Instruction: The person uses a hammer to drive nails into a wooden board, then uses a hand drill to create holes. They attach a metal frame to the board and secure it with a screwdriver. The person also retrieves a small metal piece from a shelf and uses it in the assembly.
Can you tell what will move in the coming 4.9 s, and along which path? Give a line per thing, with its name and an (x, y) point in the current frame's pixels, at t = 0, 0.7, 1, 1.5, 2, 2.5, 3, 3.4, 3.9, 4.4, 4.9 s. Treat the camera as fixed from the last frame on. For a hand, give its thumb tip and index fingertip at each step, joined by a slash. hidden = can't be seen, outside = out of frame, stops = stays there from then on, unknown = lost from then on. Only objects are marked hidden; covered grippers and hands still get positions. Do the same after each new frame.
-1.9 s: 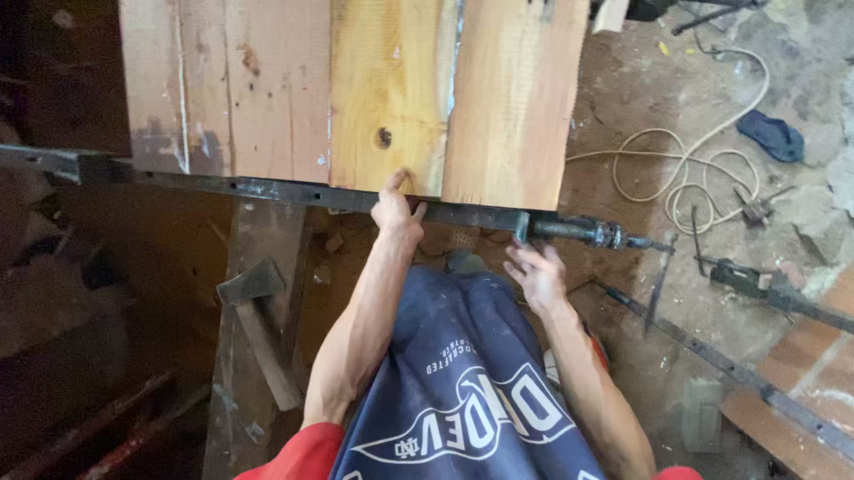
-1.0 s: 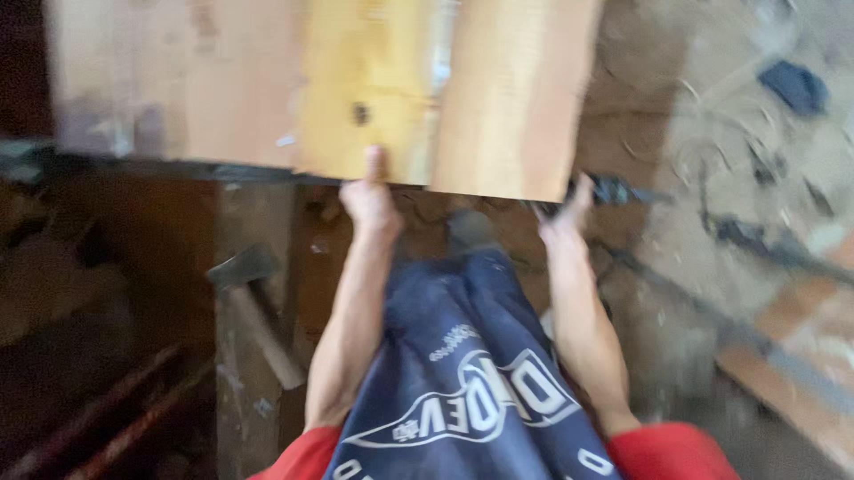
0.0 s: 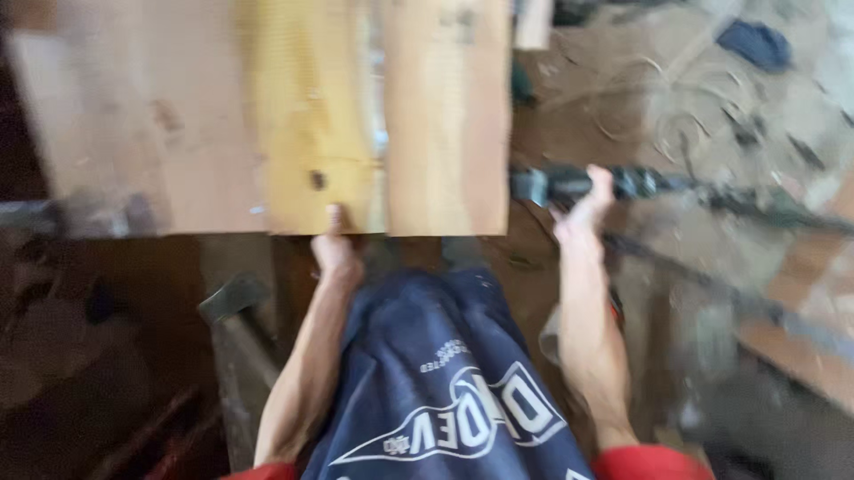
long steel bar clamp with screw handle: (560, 184) (546, 204) (540, 201) (544, 197) (546, 194) (488, 232) outside (20, 205) (33, 200) (553, 187) (561, 191)
left hand: (335, 203)/(344, 200) (277, 205)/(283, 218) (261, 206)/(281, 218) (251, 209)/(260, 209) (252, 207)/(269, 207) (267, 210)/(270, 200) (248, 210)/(248, 199) (256, 209)/(248, 199) (274, 203)/(277, 195) (265, 197)/(275, 183) (342, 196)/(346, 182)
right hand: (595, 172)/(582, 174) (570, 188)/(551, 186) (567, 190)/(553, 191) (574, 192)/(550, 191) (598, 200)/(574, 200) (171, 209)/(168, 164) (15, 220)/(16, 194) (23, 238)/outside (346, 138)/(362, 121) (652, 183)/(648, 190) (652, 176)/(645, 178)

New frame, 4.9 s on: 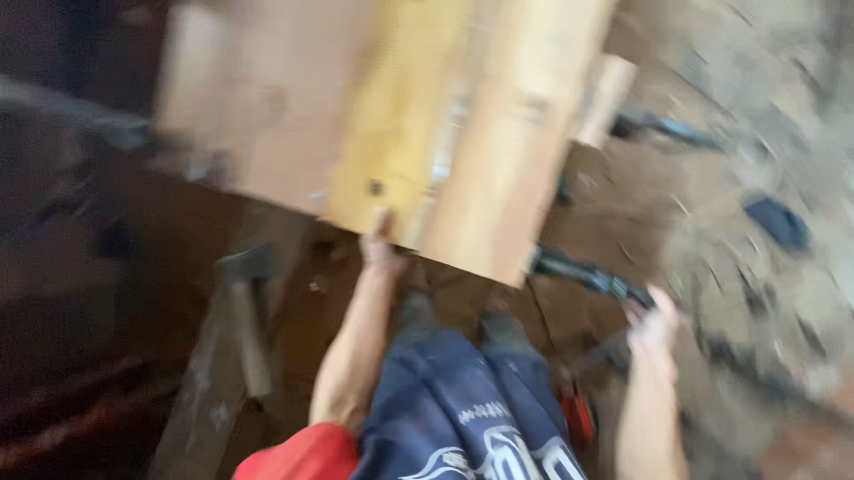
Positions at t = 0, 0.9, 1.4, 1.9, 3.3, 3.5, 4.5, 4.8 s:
long steel bar clamp with screw handle: (574, 271) (570, 275) (572, 278) (545, 295) (530, 283) (525, 278) (530, 283) (536, 280)
left hand: (383, 208)/(389, 200) (388, 213)/(384, 205) (397, 213)/(408, 208) (392, 222)/(397, 216) (590, 302)/(570, 297) (584, 294)/(569, 292) stops
right hand: (659, 288)/(652, 289) (648, 281)/(650, 283) (650, 293)/(647, 292) (601, 292)/(612, 311) (553, 383)/(559, 381) (554, 384)/(563, 381) (625, 319)/(616, 316) (654, 291)/(644, 293)

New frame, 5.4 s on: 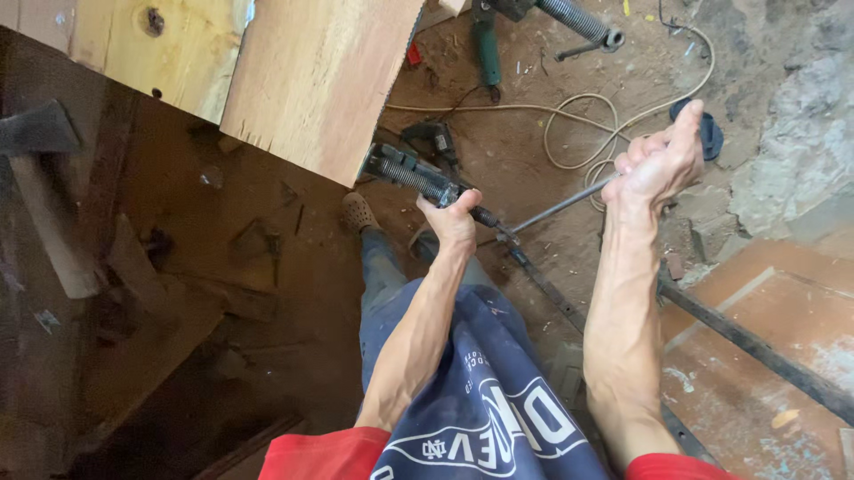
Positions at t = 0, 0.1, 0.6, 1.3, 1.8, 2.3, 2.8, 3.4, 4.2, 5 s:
long steel bar clamp with screw handle: (414, 175) (412, 175) (413, 177) (410, 177) (411, 176) (423, 170) (425, 180) (420, 183) (493, 203) hidden
left hand: (474, 193)/(438, 181) (474, 193)/(441, 183) (473, 196)/(428, 188) (469, 201)/(420, 195) (469, 196)/(429, 187) (391, 182)/(404, 180) (261, 128)/(276, 132) (283, 127)/(268, 106) (681, 229)/(689, 211) outside
right hand: (707, 111)/(671, 150) (707, 112)/(672, 152) (629, 115)/(623, 114) (529, 216)/(521, 223) (551, 186)/(556, 171) (478, 210)/(488, 199) (472, 222)/(494, 200) (480, 210)/(503, 191) (631, 300)/(638, 294) (844, 188)/(841, 187)

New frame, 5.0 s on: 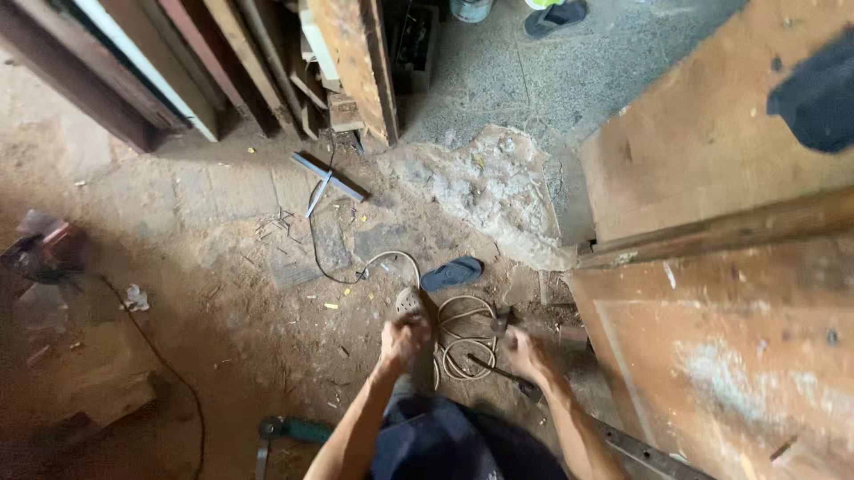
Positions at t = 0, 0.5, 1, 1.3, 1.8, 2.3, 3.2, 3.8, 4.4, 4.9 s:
thin dark metal rod: hidden hidden hidden hidden hidden hidden hidden hidden (435, 52) (478, 24)
dark metal hand tool: hidden hidden hidden hidden hidden (411, 67) (429, 79) (422, 72) hidden hidden
left hand: (420, 325)/(425, 314) (437, 189)/(431, 186) (474, 64)/(472, 78) (473, 42)/(468, 54) (430, 86)/(425, 97) (415, 82)/(424, 90) (418, 69)/(419, 75) (428, 90)/(420, 94) (442, 53)/(440, 60) (469, 4)/(469, 19)
right hand: (503, 343)/(506, 331) (451, 173)/(452, 169) (481, 72)/(479, 73) (477, 76)/(477, 79) (416, 38)/(419, 22) (426, 45)/(429, 42) (422, 53)/(418, 61) (407, 52)/(416, 43) (448, 44)/(439, 50) (484, 6)/(477, 31)

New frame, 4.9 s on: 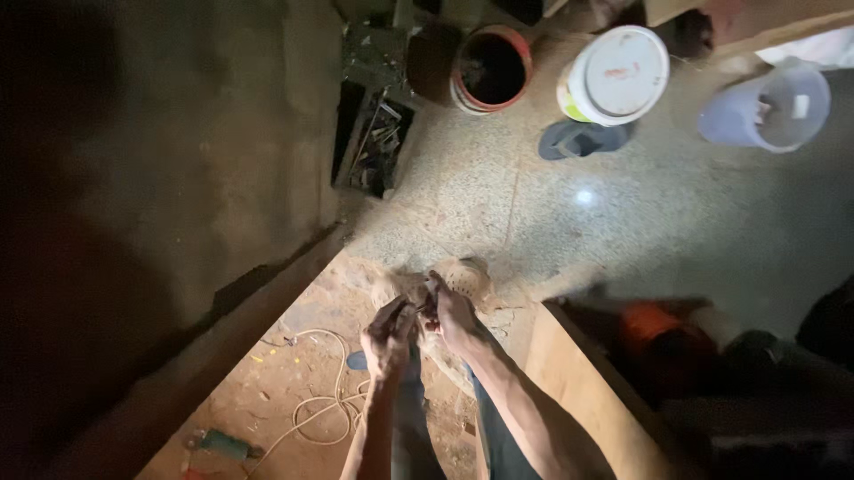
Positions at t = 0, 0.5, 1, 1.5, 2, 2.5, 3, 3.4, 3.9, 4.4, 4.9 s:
thin dark metal rod: (422, 301) (408, 310) (371, 424) (455, 310) (691, 176) (714, 184) (819, 106) outside outside (756, 167) (507, 366)
silver T-shaped socket wrench: hidden hidden hidden hidden hidden hidden outside outside hidden outside (552, 376)
left hand: (405, 307)/(407, 305) (388, 351)/(386, 336) (355, 445)/(362, 425) (440, 309)/(443, 292) (697, 90)/(682, 138) (717, 116)/(711, 166) (841, 20)/(816, 77) outside outside (739, 139)/(724, 174) (474, 367)/(505, 345)
right hand: (436, 279)/(421, 299) (407, 320)/(409, 321) (379, 440)/(380, 419) (474, 317)/(463, 300) outside outside outside unknown

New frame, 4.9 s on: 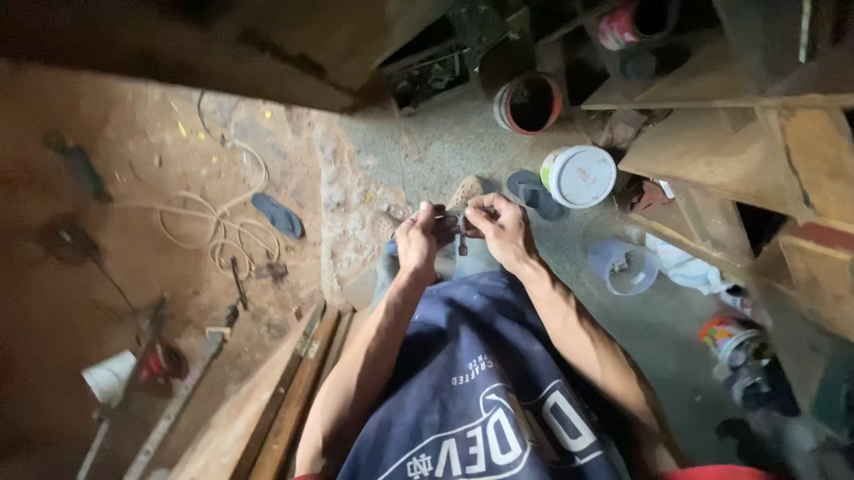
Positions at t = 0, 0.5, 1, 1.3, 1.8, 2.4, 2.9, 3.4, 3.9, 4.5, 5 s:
thin dark metal rod: (440, 217) (344, 239) (293, 239) (200, 257) (51, 198) outside outside outside outside outside outside
silver T-shaped socket wrench: (462, 229) (384, 194) (308, 239) (212, 246) (52, 193) outside outside outside outside outside outside
left hand: (428, 203)/(446, 209) (331, 231)/(348, 228) (274, 238)/(281, 228) (185, 271)/(193, 264) (41, 210)/(46, 206) outside outside outside outside outside outside
right hand: (471, 209)/(471, 206) (400, 180)/(396, 179) (294, 214)/(301, 215) (192, 236)/(207, 238) (40, 198)/(51, 204) outside outside outside outside outside outside

